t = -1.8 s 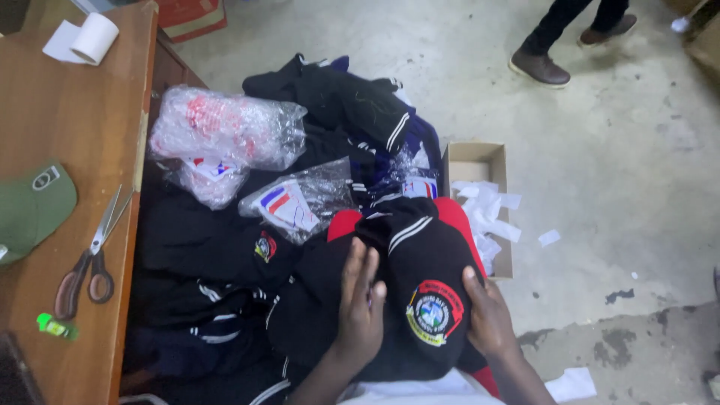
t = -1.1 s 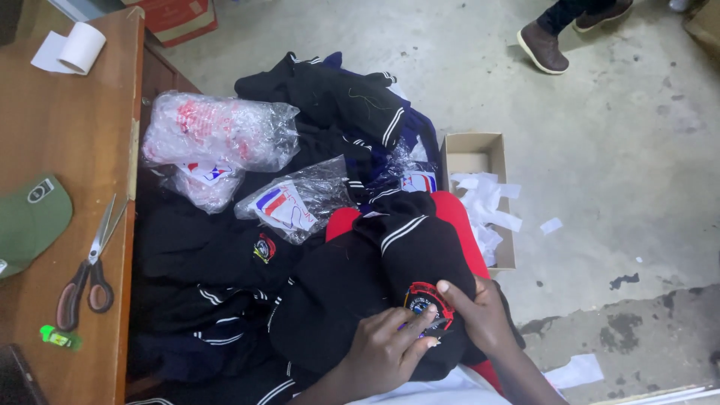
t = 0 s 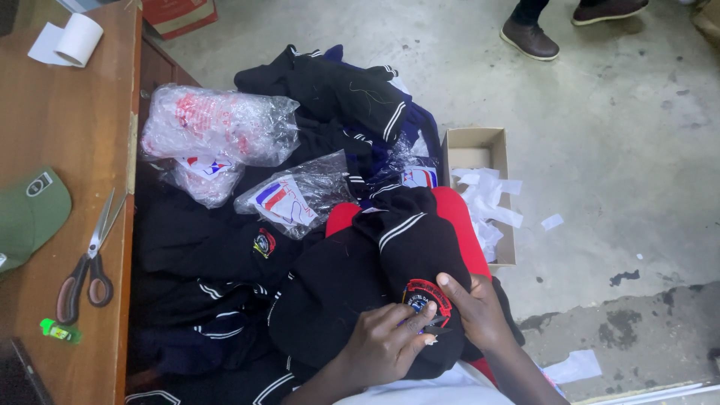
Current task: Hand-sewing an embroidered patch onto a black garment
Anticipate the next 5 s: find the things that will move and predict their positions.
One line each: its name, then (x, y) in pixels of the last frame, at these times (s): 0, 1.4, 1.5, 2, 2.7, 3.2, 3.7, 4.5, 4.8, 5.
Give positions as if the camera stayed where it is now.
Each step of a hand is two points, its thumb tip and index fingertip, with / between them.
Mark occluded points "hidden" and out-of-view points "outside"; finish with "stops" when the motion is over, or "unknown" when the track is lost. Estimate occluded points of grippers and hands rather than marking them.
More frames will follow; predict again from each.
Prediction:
black sweater with white stripes and round crest: (380, 287) (377, 290) (377, 291) (379, 286) (373, 296) (397, 294) (379, 279) stops
purple thread snips: (423, 327) hidden hidden (370, 283) (360, 309) (371, 312) (384, 315) stops
left hand: (432, 334)/(434, 307) (427, 324)/(432, 307) (426, 324)/(432, 307) (397, 295)/(390, 300) (387, 317)/(374, 322) (326, 292)/(314, 264) (392, 319)/(376, 289) (395, 320)/(380, 288) (397, 320)/(383, 290) (389, 312)/(382, 289)
right hand: (440, 274)/(442, 296) (434, 277)/(448, 302) (435, 277)/(441, 299) (461, 307)/(468, 293) (421, 307)/(403, 292) (473, 282)/(470, 228) (434, 288)/(421, 268) stops

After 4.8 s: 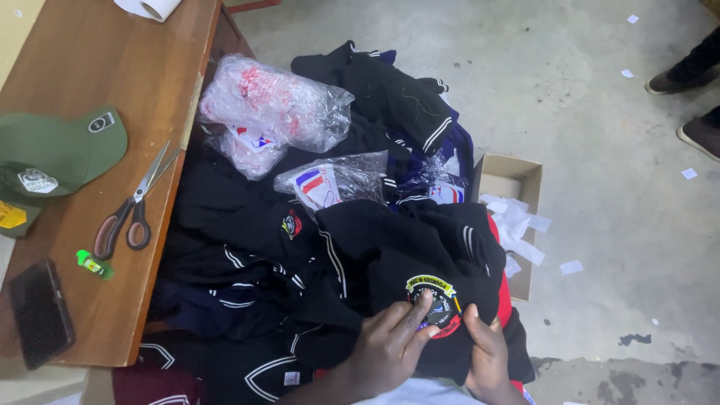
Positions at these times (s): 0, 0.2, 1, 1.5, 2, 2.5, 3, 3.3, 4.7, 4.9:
purple thread snips: (429, 320) (428, 319) (429, 316) (407, 316) (347, 293) (393, 318) (398, 308) stops
left hand: (434, 327)/(428, 295) (427, 318)/(427, 293) (427, 317)/(424, 292) (428, 325)/(420, 282) (371, 284)/(369, 258) (413, 315)/(410, 280) (412, 324)/(417, 299) (408, 324)/(417, 301) (411, 323)/(421, 309) (413, 324)/(421, 309)
right hand: (469, 306)/(458, 282) (467, 305)/(460, 281) (469, 306)/(458, 281) (450, 316)/(422, 298) (469, 325)/(442, 309) (462, 319)/(440, 294) (475, 320)/(459, 286) (475, 321)/(459, 289) (475, 320)/(448, 304) (474, 321)/(447, 306)

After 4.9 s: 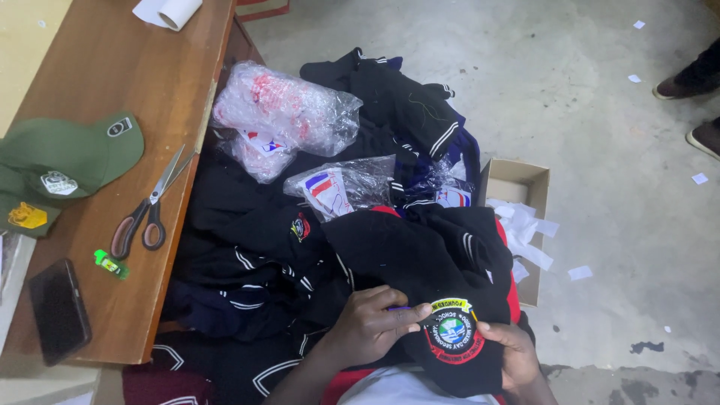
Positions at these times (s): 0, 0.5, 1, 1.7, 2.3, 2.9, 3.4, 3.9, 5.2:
purple thread snips: (405, 311) (406, 313) (398, 312) (414, 326) (416, 324) (417, 323) (418, 324) (413, 325) hidden
left hand: (419, 323)/(427, 308) (419, 320)/(429, 308) (409, 330)/(423, 313) (411, 332)/(425, 316) (415, 326)/(426, 317) (417, 326)/(426, 313) (417, 329)/(426, 313) (416, 334)/(426, 314) (413, 374)/(440, 344)
right hand: (480, 322)/(453, 308) (481, 323)/(454, 300) (486, 322)/(459, 309) (486, 319)/(457, 303) (483, 322)/(457, 306) (485, 322)/(458, 307) (485, 323)/(457, 307) (486, 324)/(457, 304) (481, 301)/(451, 291)

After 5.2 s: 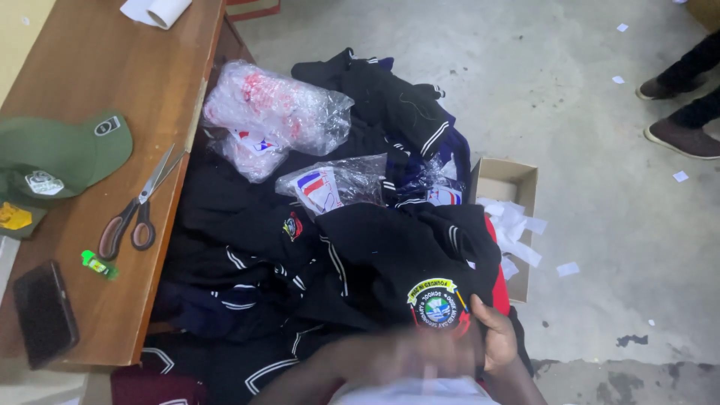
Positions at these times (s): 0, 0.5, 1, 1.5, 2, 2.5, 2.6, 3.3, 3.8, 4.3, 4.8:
black sweater with white stripes and round crest: (407, 281) (438, 284) (443, 286) (437, 286) (425, 286) (423, 292) (423, 291) (425, 291) (424, 291) stops
left hand: (406, 368)/(432, 338) (433, 325)/(426, 284) (432, 328)/(439, 308) (431, 328)/(438, 307) (424, 323)/(426, 300) (422, 327)/(430, 306) (421, 327)/(431, 307) (422, 327)/(433, 310) stops
right hand: (472, 296)/(443, 287) (462, 285)/(457, 260) (461, 286)/(455, 264) (461, 288)/(456, 261) (461, 292)/(453, 267) (457, 295)/(453, 270) (458, 294)/(452, 270) (453, 299)/(447, 274) (457, 301)/(445, 277) (465, 298)/(439, 298) (464, 299)/(446, 289)

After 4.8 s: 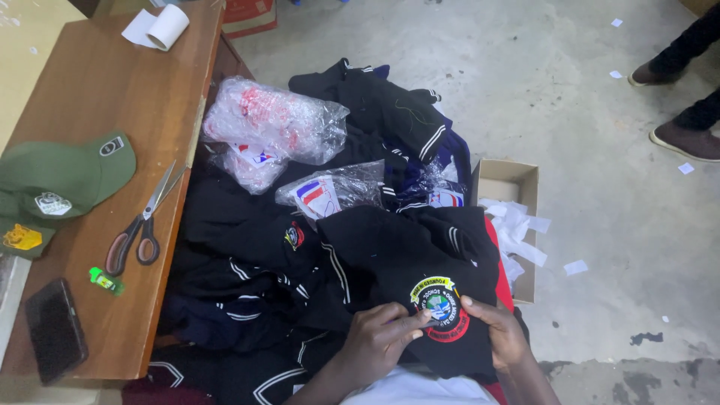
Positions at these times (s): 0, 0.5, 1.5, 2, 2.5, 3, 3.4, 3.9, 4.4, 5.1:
black sweater with white stripes and round crest: (407, 288) (278, 353) (363, 291) (377, 322) (377, 322) hidden hidden hidden hidden hidden
black sweater with white stripes and round crest: (248, 231) (248, 231) (239, 241) (262, 298) (320, 272) (347, 300) (390, 296) (366, 285) (369, 294) (360, 286)
purple thread snips: (422, 326) (354, 310) (281, 259) (204, 392) (288, 323) (305, 307) (366, 329) (425, 351) (375, 301) (406, 308)
left hand: (420, 329)/(429, 314) (383, 292)/(395, 281) (296, 249)/(292, 261) (253, 392)/(247, 376) (337, 332)/(310, 331) (332, 304)/(331, 313) (333, 252)/(333, 230) (422, 351)/(445, 345) (395, 299)/(407, 288) (412, 317)/(407, 290)
right hand: (464, 298)/(446, 290) (428, 354)/(431, 288) (406, 298)/(400, 282) (400, 262)/(408, 235) (431, 243)/(412, 233) (455, 298)/(455, 268) (513, 304)/(506, 288) (432, 273)/(443, 237) (449, 280)/(429, 272) (427, 282)/(422, 259)

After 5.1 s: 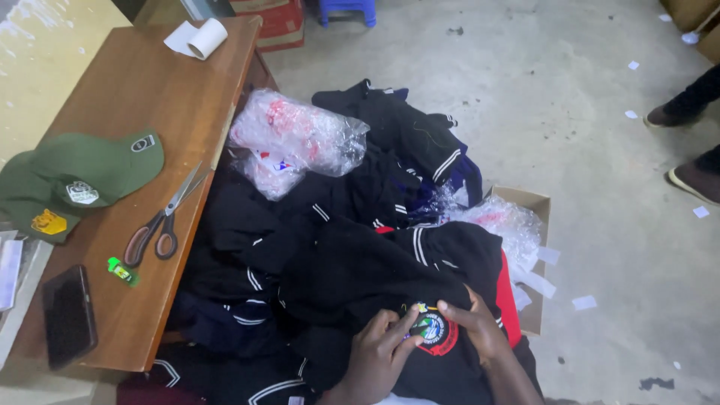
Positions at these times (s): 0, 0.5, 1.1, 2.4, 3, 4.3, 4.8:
right hand: (438, 302)/(433, 279) (433, 311)/(434, 283) (452, 284)/(434, 278) (445, 291)/(449, 281) (456, 306)/(451, 290) (446, 300)/(446, 281) (443, 302)/(440, 282)

